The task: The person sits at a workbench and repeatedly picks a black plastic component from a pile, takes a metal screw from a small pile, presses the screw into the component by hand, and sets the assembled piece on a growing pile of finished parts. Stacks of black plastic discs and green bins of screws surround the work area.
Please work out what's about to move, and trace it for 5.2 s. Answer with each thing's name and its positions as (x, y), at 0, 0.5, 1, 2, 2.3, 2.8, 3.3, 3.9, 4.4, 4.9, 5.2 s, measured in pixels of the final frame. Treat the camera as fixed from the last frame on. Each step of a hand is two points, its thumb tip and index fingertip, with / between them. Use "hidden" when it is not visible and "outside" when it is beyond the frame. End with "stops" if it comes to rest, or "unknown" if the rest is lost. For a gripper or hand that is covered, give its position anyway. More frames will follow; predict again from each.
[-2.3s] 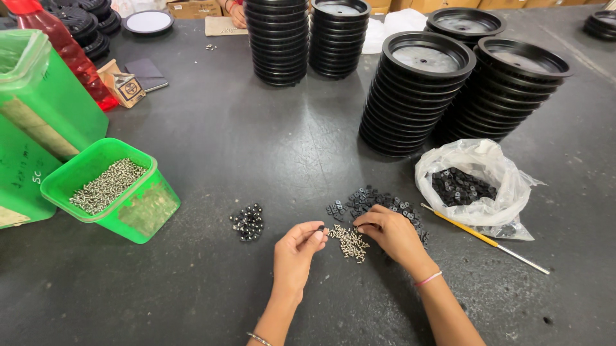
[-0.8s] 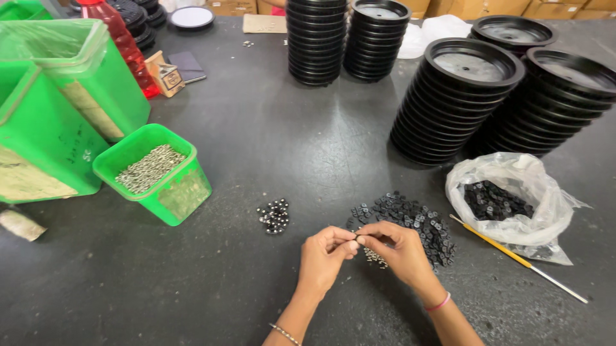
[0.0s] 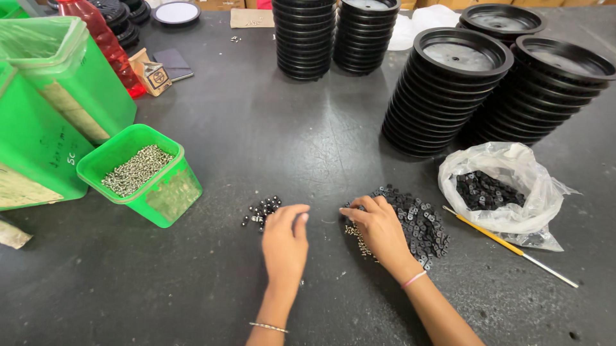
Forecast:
small black plastic component: hidden (338, 224) (331, 220) (340, 224) (342, 226) (348, 227) (321, 211) (332, 217) (339, 222) (342, 225) (344, 228)
left hand: (303, 215)/(303, 208) (334, 226)/(329, 220) (327, 222)/(323, 219) (336, 227)/(334, 222) (338, 230)/(338, 225) (347, 232)/(346, 226) (322, 216)/(321, 213) (331, 223)/(333, 214) (337, 227)/(336, 221) (340, 230)/(339, 225) (340, 231)/(338, 227)
right hand: (354, 221)/(342, 210) (345, 224)/(342, 220) (346, 231)/(348, 227) (350, 231)/(347, 226) (350, 232)/(349, 226) (354, 230)/(351, 224) (349, 235)/(354, 223) (352, 234)/(353, 228) (353, 228)/(351, 220) (351, 231)/(350, 226) (351, 233)/(351, 228)

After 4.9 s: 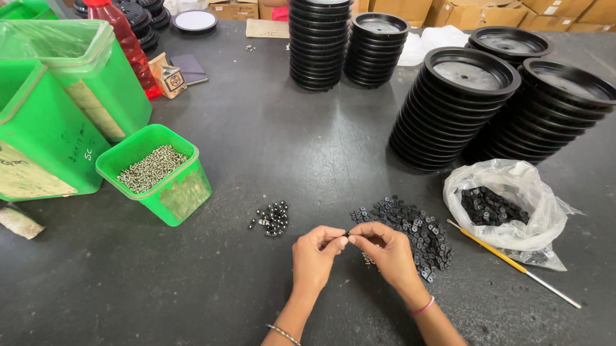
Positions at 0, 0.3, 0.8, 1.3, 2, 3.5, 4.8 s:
small black plastic component: (346, 234) (347, 236) (350, 237) (351, 236) (348, 242) (263, 244) (263, 244)
right hand: (354, 240)/(354, 235) (354, 242)/(355, 237) (357, 244)/(354, 234) (358, 240)/(355, 234) (351, 240)/(352, 241) (378, 240)/(373, 232) (358, 238)/(358, 232)

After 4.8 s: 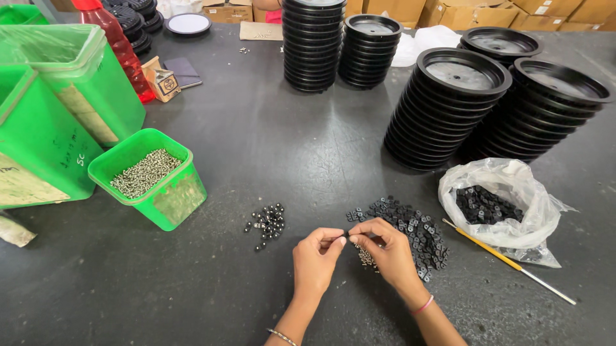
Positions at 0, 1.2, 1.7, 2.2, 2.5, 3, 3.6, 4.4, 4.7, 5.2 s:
small black plastic component: (346, 234) (331, 226) (342, 231) (348, 233) (350, 236) (353, 240) (246, 226) stops
small black plastic component: hidden hidden hidden hidden hidden hidden hidden hidden (350, 240) (339, 232)
left hand: (342, 240)/(340, 233) (332, 230)/(332, 226) (341, 238)/(342, 228) (346, 241)/(345, 237) (349, 242)/(348, 238) (349, 246)/(350, 242) (255, 227)/(251, 221) (310, 227)/(300, 213) (349, 244)/(345, 232) (338, 235)/(334, 232)
right hand: (354, 239)/(354, 233) (373, 241)/(369, 232) (367, 236)/(366, 230) (357, 239)/(356, 232) (358, 239)/(356, 234) (359, 241)/(356, 236) (396, 216)/(393, 210) (372, 235)/(375, 228) (358, 241)/(356, 237) (359, 236)/(352, 228)

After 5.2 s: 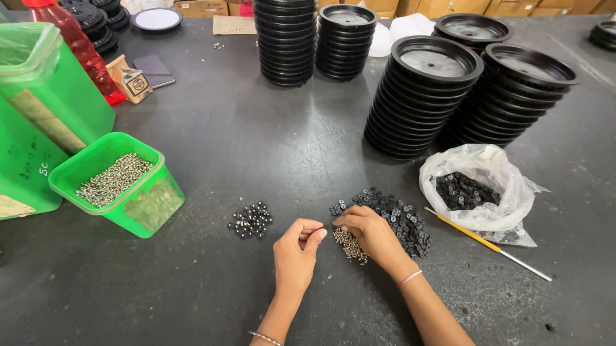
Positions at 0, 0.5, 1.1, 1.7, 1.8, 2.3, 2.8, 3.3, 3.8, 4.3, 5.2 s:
small black plastic component: (323, 227) (322, 226) (327, 226) (332, 228) (335, 230) (338, 231) (307, 217) (321, 226) (326, 226) (333, 229) (295, 218)
left hand: (323, 230)/(319, 227) (322, 231)/(319, 227) (323, 231)/(322, 226) (329, 234)/(328, 230) (330, 235)/(330, 230) (338, 238)/(337, 231) (309, 223)/(312, 214) (322, 230)/(322, 225) (324, 232)/(323, 228) (331, 236)/(329, 232) (290, 222)/(288, 217)
right hand: (344, 229)/(337, 222) (349, 228)/(346, 224) (340, 230)/(337, 226) (337, 232)/(338, 227) (341, 233)/(338, 225) (342, 230)/(341, 227) (367, 239)/(363, 231) (357, 229)/(356, 224) (343, 229)/(339, 225) (340, 233)/(339, 227) (364, 220)/(362, 205)

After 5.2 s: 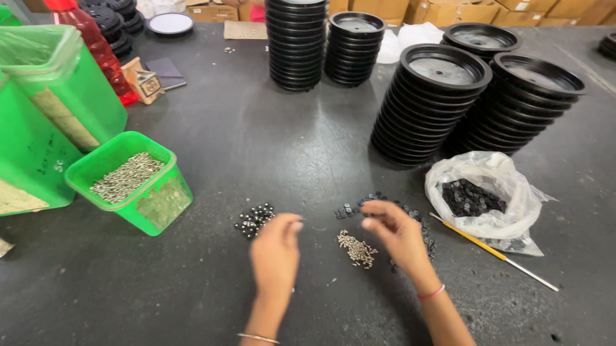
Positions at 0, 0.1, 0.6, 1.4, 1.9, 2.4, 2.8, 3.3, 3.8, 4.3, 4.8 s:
small black plastic component: hidden hidden hidden (330, 232) (338, 233) (340, 234) (342, 236) (346, 238) (321, 227) (327, 229) (337, 235)
left hand: (295, 224)/(293, 219) (262, 221)/(260, 215) (309, 231)/(307, 219) (326, 235)/(327, 229) (333, 238)/(333, 231) (336, 240)/(336, 235) (337, 241)/(337, 236) (341, 245)/(341, 238) (324, 232)/(326, 227) (328, 237)/(331, 226) (336, 241)/(335, 235)
right hand: (369, 224)/(367, 210) (389, 213)/(389, 202) (373, 231)/(374, 223) (367, 246)/(362, 237) (348, 239)/(347, 233) (347, 241)/(347, 236) (348, 241)/(347, 237) (351, 241)/(349, 235) (366, 248)/(360, 238) (364, 250)/(358, 242) (352, 240)/(352, 234)

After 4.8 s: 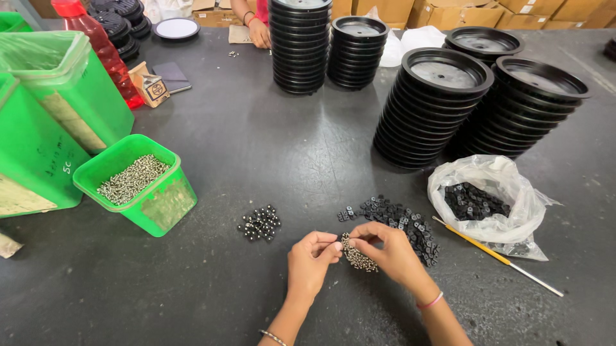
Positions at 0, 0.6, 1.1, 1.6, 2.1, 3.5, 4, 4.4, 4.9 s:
small black plastic component: (339, 237) (343, 240) (346, 244) (258, 218) hidden hidden hidden hidden hidden
left hand: (339, 244)/(337, 238) (342, 247)/(341, 244) (346, 249)/(345, 247) (262, 221)/(257, 211) (324, 237)/(323, 228) (331, 240)/(332, 232) (334, 239)/(334, 234) (334, 239)/(333, 234) (339, 241)/(338, 236)
right hand: (354, 243)/(354, 237) (350, 243)/(351, 238) (352, 245)/(348, 241) (383, 225)/(384, 219) (381, 239)/(386, 235) (361, 239)/(359, 235) (352, 242)/(349, 235) stops

